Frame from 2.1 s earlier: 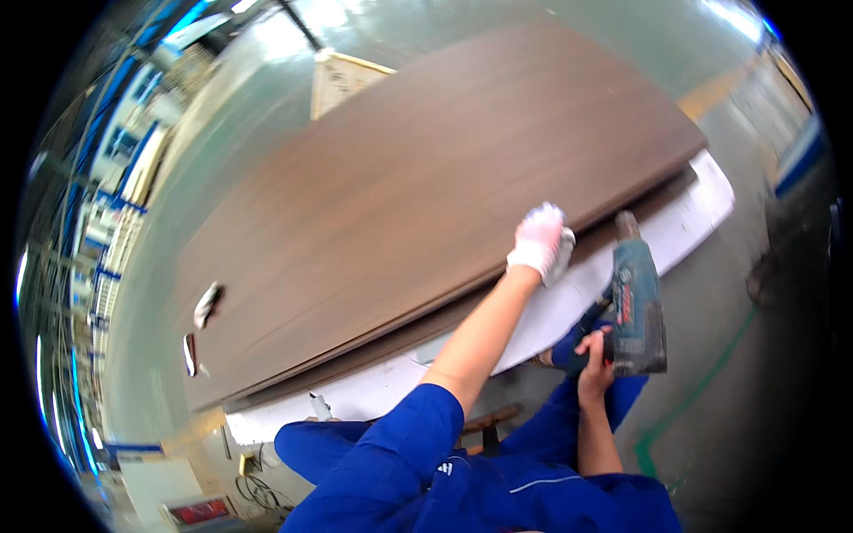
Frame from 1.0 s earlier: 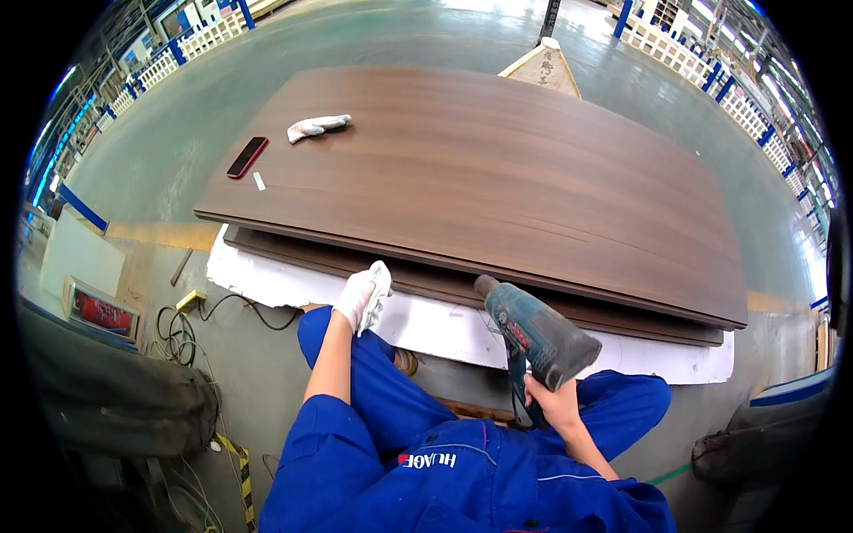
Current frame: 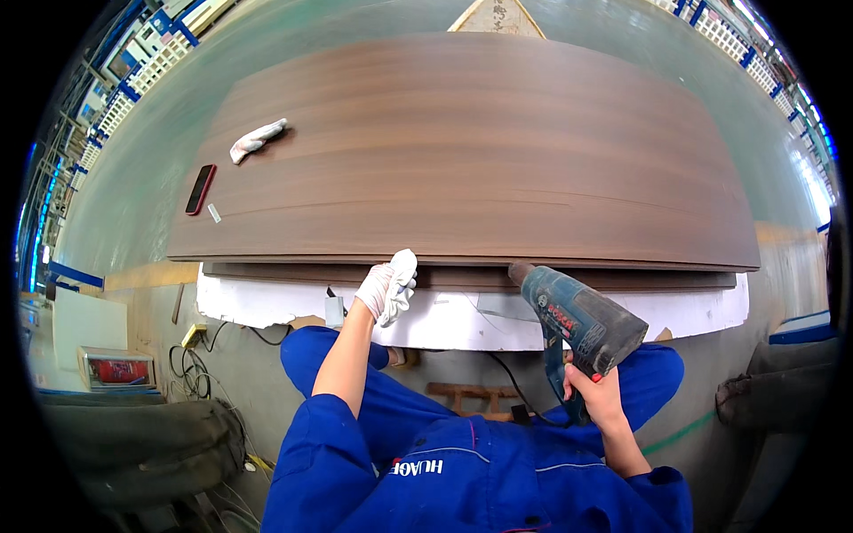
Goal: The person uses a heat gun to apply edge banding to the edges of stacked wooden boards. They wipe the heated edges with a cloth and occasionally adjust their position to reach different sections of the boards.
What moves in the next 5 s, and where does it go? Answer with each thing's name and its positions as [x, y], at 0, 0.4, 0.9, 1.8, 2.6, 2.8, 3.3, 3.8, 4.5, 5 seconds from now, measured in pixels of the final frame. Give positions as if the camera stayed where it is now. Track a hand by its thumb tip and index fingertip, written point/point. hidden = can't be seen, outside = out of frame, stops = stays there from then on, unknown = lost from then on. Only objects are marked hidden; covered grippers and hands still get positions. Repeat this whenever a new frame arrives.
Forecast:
blue Bosch heat gun: [580, 316] [600, 319] [627, 326] [680, 336] [704, 340] [713, 338] [709, 323] [573, 339] [590, 350] [629, 349]
white wiping cloth: [400, 281] [445, 285] [492, 287] [594, 289] [645, 289] [650, 287] [576, 283] [339, 279] [406, 250] [516, 257]
left hand: [405, 261]/[410, 270] [450, 265]/[454, 274] [498, 261]/[501, 274] [608, 261]/[603, 276] [657, 261]/[653, 278] [660, 260]/[660, 273] [579, 262]/[585, 269] [343, 256]/[344, 260] [411, 251]/[414, 240] [516, 259]/[543, 226]
right hand: [568, 369]/[571, 363] [584, 370]/[589, 364] [609, 371]/[611, 365] [655, 366]/[656, 363] [681, 360]/[679, 355] [689, 356]/[688, 350] [681, 345]/[679, 343] [551, 380]/[553, 371] [562, 386]/[567, 381] [602, 376]/[606, 372]

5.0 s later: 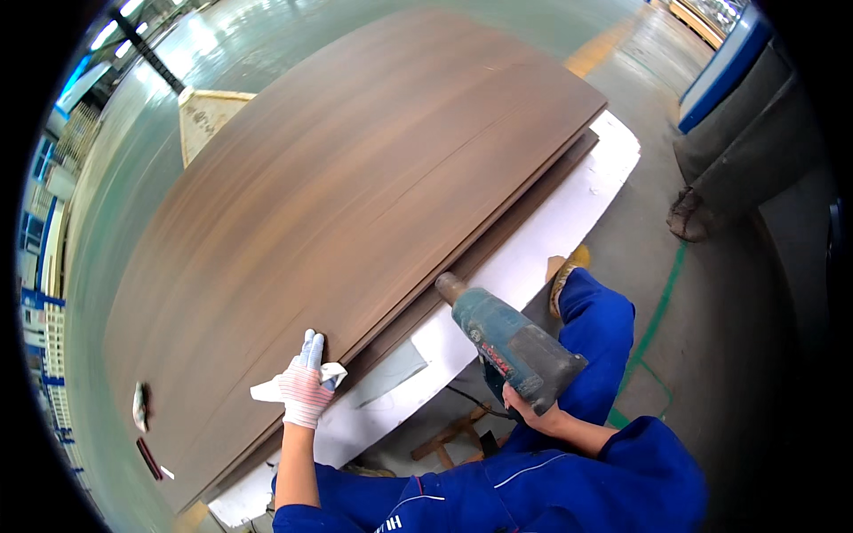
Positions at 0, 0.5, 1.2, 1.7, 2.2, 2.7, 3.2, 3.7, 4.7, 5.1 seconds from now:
blue Bosch heat gun: [512, 344] [595, 249] [593, 251] [618, 193] [639, 163] [645, 144] [643, 137] [654, 136] [666, 130] [635, 177]
white wiping cloth: [324, 377] [426, 275] [368, 319] [452, 242] [514, 176] [550, 139] [567, 127] [582, 115] [531, 155] [321, 390]
left hand: [331, 371]/[318, 333] [434, 267]/[421, 225] [373, 315]/[360, 277] [458, 239]/[452, 204] [523, 172]/[514, 147] [553, 135]/[551, 121] [574, 125]/[568, 113] [591, 113]/[583, 100] [535, 151]/[524, 124] [302, 388]/[311, 388]
right hand: [501, 395]/[503, 385] [591, 291]/[594, 288] [595, 294]/[598, 304] [616, 231]/[621, 247] [638, 193]/[637, 198] [643, 168]/[643, 174] [642, 162]/[642, 164] [650, 158]/[651, 163] [657, 150]/[657, 155] [639, 219]/[637, 215]

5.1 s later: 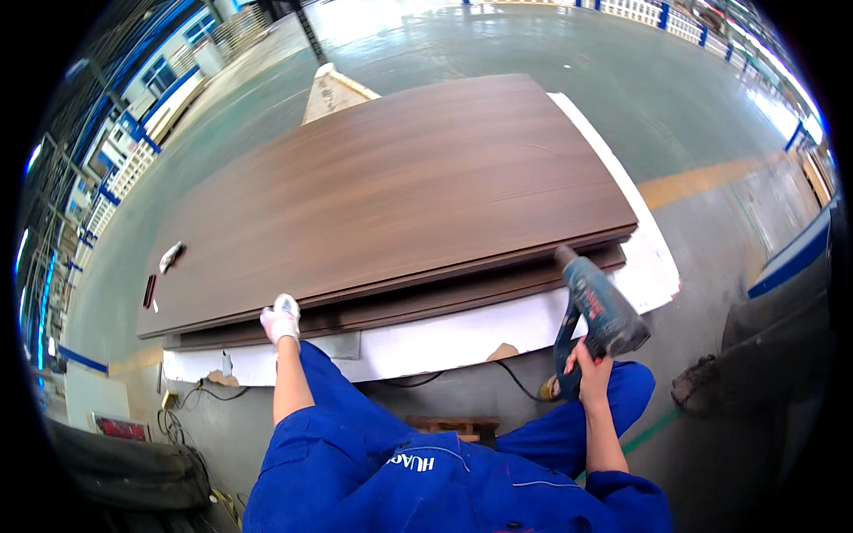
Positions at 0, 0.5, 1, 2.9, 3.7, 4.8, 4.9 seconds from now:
blue Bosch heat gun: [600, 304] [502, 308] [520, 304] [619, 281] [669, 265] [694, 288] [692, 286]
white wiping cloth: [287, 308] [337, 322] [375, 316] [538, 287] [592, 275] [604, 269] [586, 277]
left hand: [276, 297]/[282, 303] [338, 295]/[339, 300] [378, 287]/[383, 297] [540, 253]/[541, 265] [595, 237]/[596, 250] [602, 241]/[605, 247] [582, 248]/[587, 254]
right hand: [578, 345]/[581, 341] [505, 358]/[507, 354] [516, 356]/[519, 351] [603, 321]/[604, 323] [648, 294]/[648, 300] [668, 311]/[668, 311] [666, 313]/[666, 312]

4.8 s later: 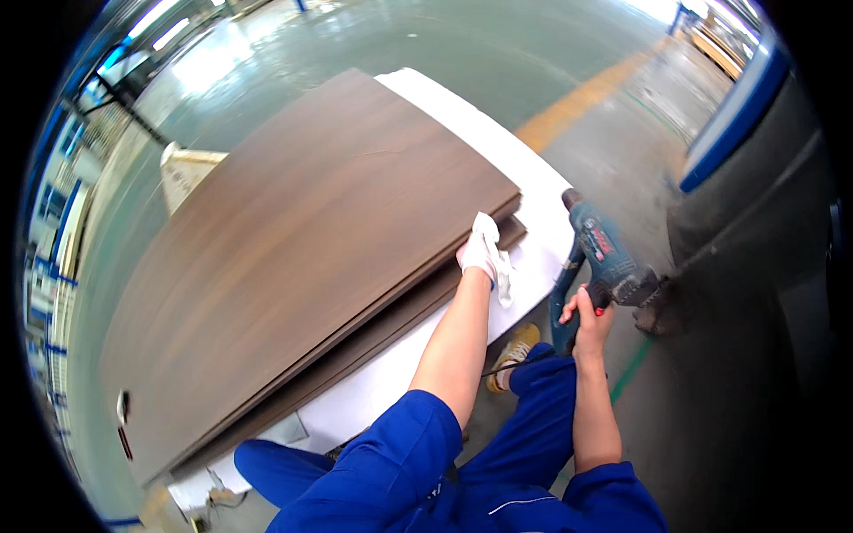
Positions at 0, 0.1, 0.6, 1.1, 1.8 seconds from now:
blue Bosch heat gun: [606, 251] [602, 250] [426, 360] [302, 419] [343, 387]
white wiping cloth: [494, 253] [476, 273] [301, 401] [245, 439] [281, 410]
left hand: [479, 225]/[486, 229] [458, 244]/[467, 248] [279, 377]/[286, 380] [233, 418]/[235, 420] [272, 385]/[276, 392]
right hand: [580, 292]/[581, 289] [579, 294]/[580, 291] [437, 409]/[437, 399] [330, 460]/[330, 453] [367, 438]/[367, 428]

